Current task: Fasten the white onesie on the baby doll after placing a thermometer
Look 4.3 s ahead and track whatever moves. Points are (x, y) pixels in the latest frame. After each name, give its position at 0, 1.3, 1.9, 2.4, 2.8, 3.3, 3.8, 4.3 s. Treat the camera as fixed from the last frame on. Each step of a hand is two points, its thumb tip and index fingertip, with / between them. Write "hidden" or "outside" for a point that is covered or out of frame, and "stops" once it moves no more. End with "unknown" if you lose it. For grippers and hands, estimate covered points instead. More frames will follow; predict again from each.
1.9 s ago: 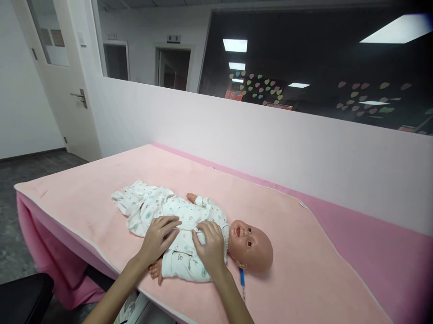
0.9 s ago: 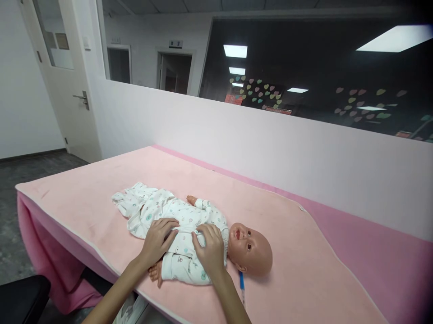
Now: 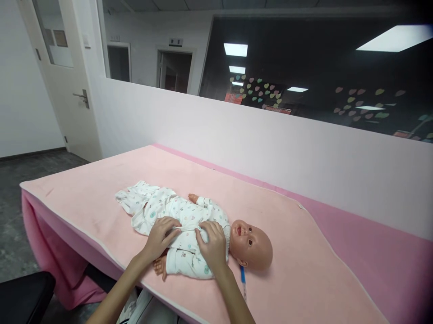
left hand: (180, 229)/(182, 230) (182, 229)/(186, 219) (180, 226)/(182, 223) (181, 227)/(186, 225) (182, 223)/(187, 225) (180, 224)/(183, 229) (180, 224)/(183, 226) (181, 224)/(180, 224)

